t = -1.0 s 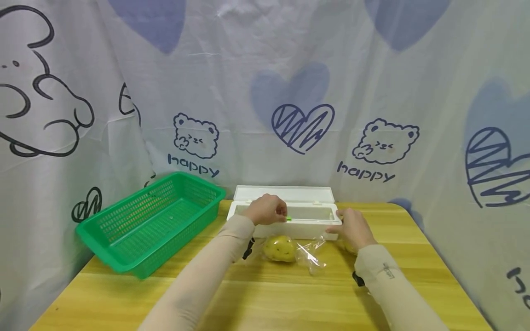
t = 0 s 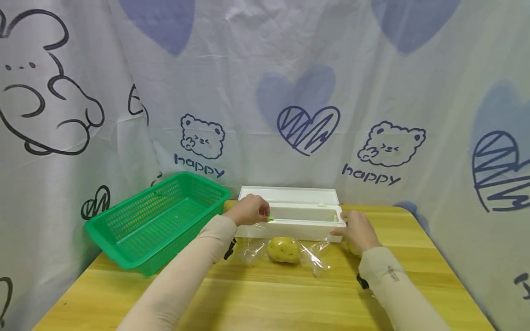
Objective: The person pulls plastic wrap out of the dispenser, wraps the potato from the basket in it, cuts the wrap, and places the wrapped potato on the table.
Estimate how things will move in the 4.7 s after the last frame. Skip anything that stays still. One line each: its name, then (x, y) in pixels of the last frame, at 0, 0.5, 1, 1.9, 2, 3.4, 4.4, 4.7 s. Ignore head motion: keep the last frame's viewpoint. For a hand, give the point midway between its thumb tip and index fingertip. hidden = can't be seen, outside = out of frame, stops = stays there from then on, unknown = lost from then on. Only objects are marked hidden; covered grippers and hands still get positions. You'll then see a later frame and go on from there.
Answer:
yellow potato: (284, 249) (284, 249) (284, 249) (284, 249) (284, 249) (286, 251) (286, 264) (286, 265)
clear plastic wrap sheet: (308, 254) (308, 254) (308, 254) (308, 254) (308, 254) (310, 255) (309, 264) (309, 267)
small green cutter slider: (271, 218) (260, 218) (249, 218) (238, 217) stops
left hand: (266, 217) (255, 217) (246, 215) (234, 213) (237, 211) (282, 246) (281, 258) (282, 259)
right hand: (331, 221) (330, 222) (331, 223) (330, 223) (330, 222) (330, 221) (331, 220) (305, 238)

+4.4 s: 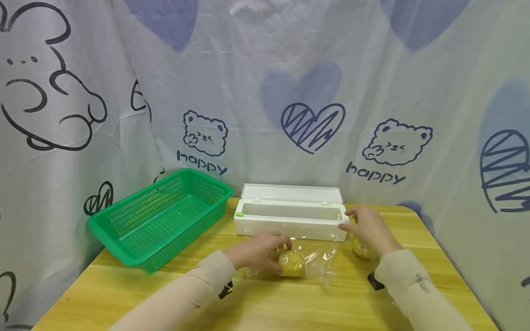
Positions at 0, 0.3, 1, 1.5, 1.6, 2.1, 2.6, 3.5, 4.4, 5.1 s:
clear plastic wrap sheet: (311, 263) (311, 266) (293, 261) (292, 259) (291, 259) (290, 262) (290, 268) (299, 261) (291, 256) (292, 260)
left hand: (284, 256) (284, 258) (278, 260) (278, 258) (279, 258) (278, 255) (276, 254) (277, 242) (280, 248) (279, 253)
right hand: (335, 219) (308, 237) (292, 262) (293, 260) (294, 260) (295, 254) (295, 252) (298, 245) (296, 250) (297, 253)

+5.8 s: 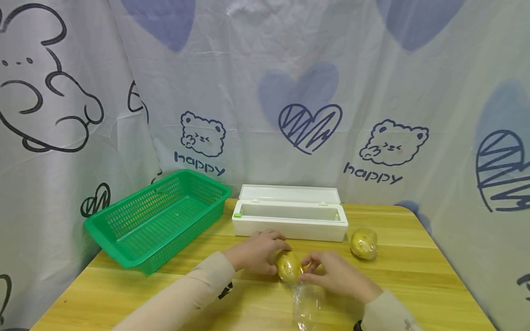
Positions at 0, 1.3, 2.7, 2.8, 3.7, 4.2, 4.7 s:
clear plastic wrap sheet: (301, 291) (287, 284) (288, 267) stops
left hand: (281, 254) (273, 306) (276, 263) (277, 261) (276, 251) (284, 263) (284, 261)
right hand: (297, 267) (292, 304) (293, 269) (293, 267) (291, 259) (290, 260) (289, 265)

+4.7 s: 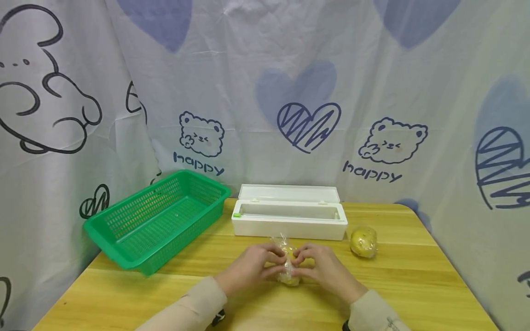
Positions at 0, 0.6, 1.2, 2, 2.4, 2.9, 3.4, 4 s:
clear plastic wrap sheet: (287, 262) (287, 263) (286, 266) (303, 283) (302, 283) (298, 277) stops
left hand: (284, 260) (281, 257) (280, 255) (285, 252) (287, 259) (283, 259) (288, 290) (285, 291)
right hand: (289, 265) (288, 259) (289, 259) (298, 261) (298, 261) (301, 264) (302, 296) (300, 297)

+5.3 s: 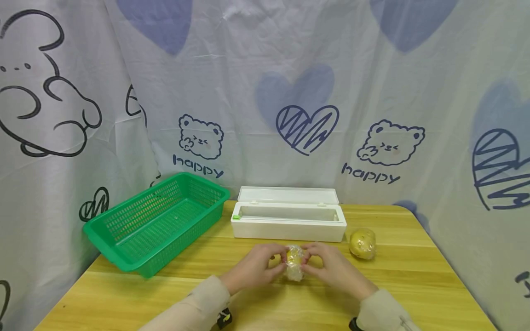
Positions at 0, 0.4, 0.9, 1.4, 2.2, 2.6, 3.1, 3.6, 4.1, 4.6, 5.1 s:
left hand: (283, 260) (284, 254) (286, 257) (285, 261) (285, 259) (283, 260) (283, 260) (283, 260) (285, 259) (288, 254) (292, 243)
right hand: (298, 261) (295, 257) (294, 257) (293, 264) (295, 262) (294, 260) (296, 259) (298, 258) (299, 260) (303, 250) (306, 240)

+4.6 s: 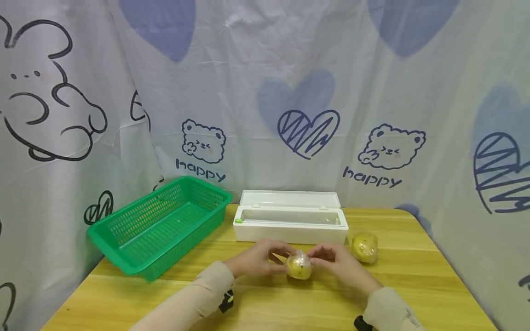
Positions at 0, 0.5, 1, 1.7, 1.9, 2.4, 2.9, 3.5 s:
yellow potato: (299, 266) (304, 260) (316, 260) (332, 258) stops
clear plastic wrap sheet: (299, 265) (304, 260) (316, 260) (332, 258) stops
left hand: (290, 257) (294, 246) (305, 247) (318, 254) (319, 252) stops
right hand: (305, 253) (307, 243) (315, 251) (330, 251) (331, 251) (334, 248) (334, 246) (331, 245)

